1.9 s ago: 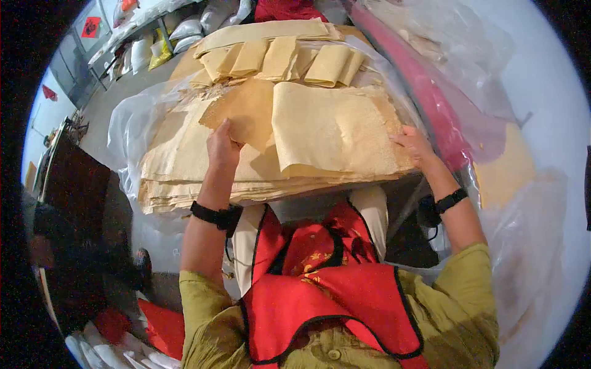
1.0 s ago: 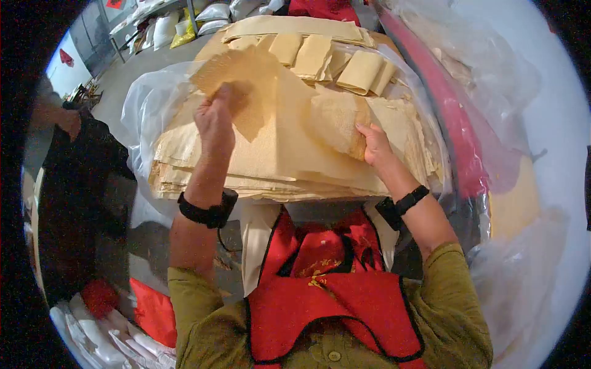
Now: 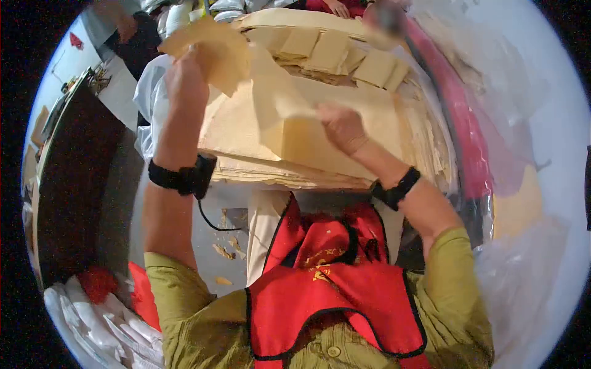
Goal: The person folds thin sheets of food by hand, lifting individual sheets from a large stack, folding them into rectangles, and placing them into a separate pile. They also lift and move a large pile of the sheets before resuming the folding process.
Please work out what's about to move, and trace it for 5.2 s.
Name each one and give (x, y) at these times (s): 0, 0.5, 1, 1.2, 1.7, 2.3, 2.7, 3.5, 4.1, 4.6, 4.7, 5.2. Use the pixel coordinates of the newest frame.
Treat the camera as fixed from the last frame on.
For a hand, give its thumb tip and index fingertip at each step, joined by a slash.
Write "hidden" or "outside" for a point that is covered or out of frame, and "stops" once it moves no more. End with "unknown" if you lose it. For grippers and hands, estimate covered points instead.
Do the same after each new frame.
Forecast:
large thin yellow tofu sheet: (282, 106) (291, 61) (338, 104) (358, 111) (353, 123) (326, 122) (276, 116) (268, 92) (325, 129) (352, 140) (354, 144) (341, 143)
left hand: (201, 50)/(204, 43) outside (215, 37)/(223, 30) (281, 69)/(282, 64) (288, 131)/(282, 127) (340, 153)/(328, 133) (271, 143)/(273, 151) (266, 100)/(269, 99) (215, 102)/(248, 100) (297, 115)/(292, 123) (303, 124)/(294, 132) (287, 112)/(290, 124)
right hand: (320, 121)/(321, 109) (397, 11)/(388, 1) (425, 123)/(419, 115) (431, 136)/(424, 126) (427, 150)/(420, 139) (371, 112)/(362, 97) (333, 111)/(339, 104) (297, 83)/(297, 78) (387, 132)/(380, 131) (400, 142)/(396, 143) (402, 143)/(400, 143) (368, 162)/(376, 127)

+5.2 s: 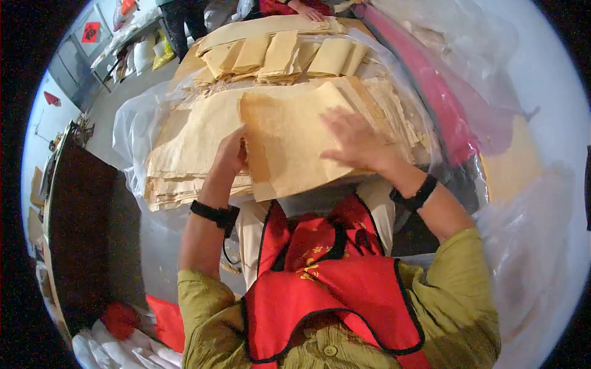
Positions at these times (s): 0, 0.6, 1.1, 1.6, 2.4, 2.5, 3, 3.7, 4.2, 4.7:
large thin yellow tofu sheet: (297, 140) (325, 124) (318, 124) (300, 131) (321, 126) (325, 125) (310, 131) (292, 131) (286, 134) (285, 131)
left hand: (243, 125)/(249, 135) (309, 117)/(300, 107) (272, 110)/(296, 107) (239, 134)/(272, 126) (302, 123)/(293, 112) (301, 120)/(287, 108) (263, 140)/(275, 141) (246, 138)/(255, 138) (186, 147)/(194, 148) (196, 134)/(195, 134)
right hand: (325, 152)/(325, 116) (316, 158)/(310, 141) (298, 150)/(299, 118) (290, 187)/(290, 143) (299, 168)/(305, 157) (303, 165)/(309, 160) (293, 162)/(301, 135) (322, 132)/(320, 139) (400, 114)/(394, 111) (370, 127)/(370, 131)

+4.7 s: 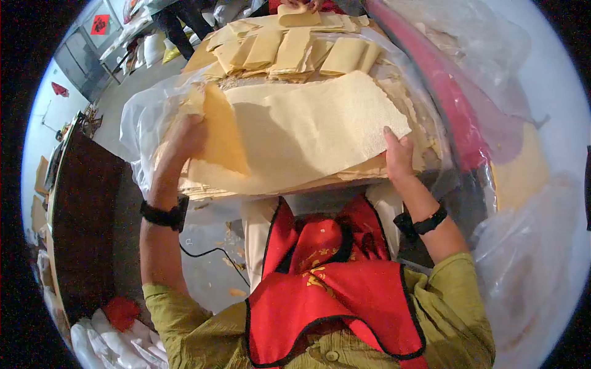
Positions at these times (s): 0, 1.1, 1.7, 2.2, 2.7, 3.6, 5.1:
large thin yellow tofu sheet: (295, 131) (286, 128) (279, 124) (275, 122) (295, 128) (305, 127) (329, 50)
left hand: (205, 130)/(204, 130) (275, 149)/(256, 126) (262, 150)/(248, 138) (266, 154)/(255, 139) (278, 113)/(276, 102) (301, 105)/(293, 105) (271, 96)/(284, 101)
right hand: (382, 130)/(382, 134) (302, 167)/(292, 153) (293, 164)/(283, 153) (285, 153)/(279, 124) (288, 147)/(284, 126) (314, 121)/(313, 110) (339, 58)/(337, 55)

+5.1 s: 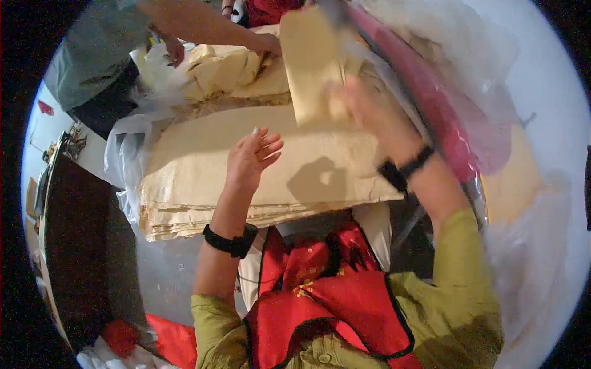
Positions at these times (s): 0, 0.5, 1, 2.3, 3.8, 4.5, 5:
short thin yellow tofu sheet: hidden (359, 141) (325, 144) (312, 148) (254, 152) (247, 149) (237, 159)
left hand: (254, 128)/(268, 131) (350, 174)/(350, 164) (300, 180)/(303, 175) (326, 213)/(325, 196) (292, 201)/(275, 186) (215, 157)/(219, 160) (288, 209)/(287, 207)
right hand: (324, 83)/(321, 78) (361, 132)/(369, 122) (386, 139)/(387, 131) (367, 154)/(368, 157) (289, 154)/(294, 161) (298, 145)/(303, 157) (264, 142)/(268, 134)

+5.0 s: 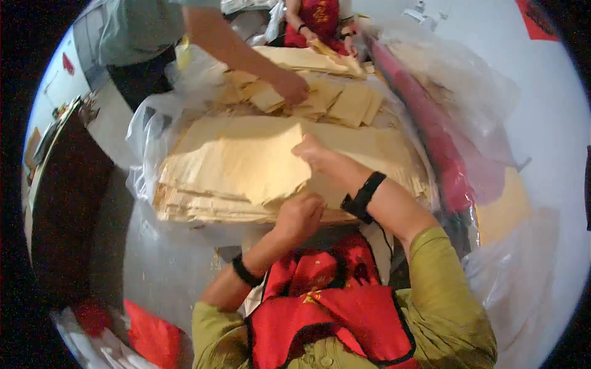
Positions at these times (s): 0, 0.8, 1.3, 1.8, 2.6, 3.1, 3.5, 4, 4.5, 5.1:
short thin yellow tofu sheet: (266, 161) (310, 164) (333, 165) (315, 169) (332, 163) (335, 167) (330, 167) (337, 169) (357, 167) (351, 169)
left hand: (319, 206)/(319, 204) (226, 163)/(249, 155) (329, 179)/(317, 156) (275, 169)/(277, 162) (321, 191)/(326, 176) (318, 196)/(324, 187) (322, 200)/(323, 186) (313, 161)/(312, 159) (362, 163)/(355, 146) (355, 163)/(348, 148)
right hand: (296, 151)/(298, 145) (354, 170)/(347, 163) (351, 170)/(347, 165) (330, 210)/(329, 176) (320, 216)/(322, 206) (328, 162)/(326, 143) (314, 167)/(316, 145) (338, 199)/(338, 171) (347, 193)/(341, 172) (362, 152)/(361, 148)

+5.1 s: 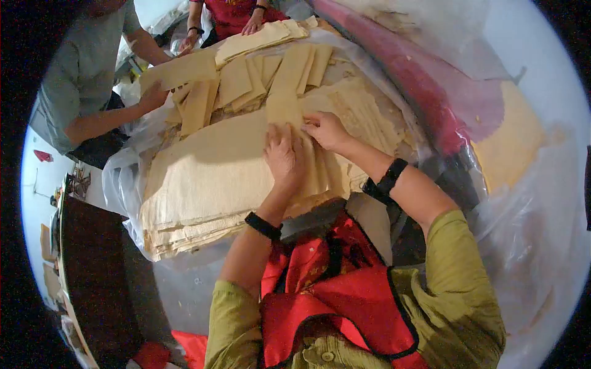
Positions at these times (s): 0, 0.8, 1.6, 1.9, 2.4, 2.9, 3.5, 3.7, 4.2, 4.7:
short thin yellow tofu sheet: (300, 148) (303, 166) (286, 183) (222, 158) (208, 164) (214, 161) (238, 168) (243, 168) (257, 181) (268, 191)
left hand: (300, 141)/(288, 126) (284, 151)/(286, 148) (275, 177)/(283, 172) (213, 153)/(217, 147) (199, 157)/(201, 152) (207, 158)/(207, 153) (233, 161)/(232, 158) (231, 161)/(233, 159) (205, 156)/(209, 151) (243, 162)/(251, 160)
right hand: (306, 125)/(306, 119) (300, 127)/(303, 116) (273, 121)/(277, 127) (287, 139)/(288, 138) (275, 187)/(277, 184) (278, 182)/(279, 183) (269, 183)/(271, 168) (279, 186)/(277, 173) (290, 193)/(291, 190) (264, 164)/(267, 168)

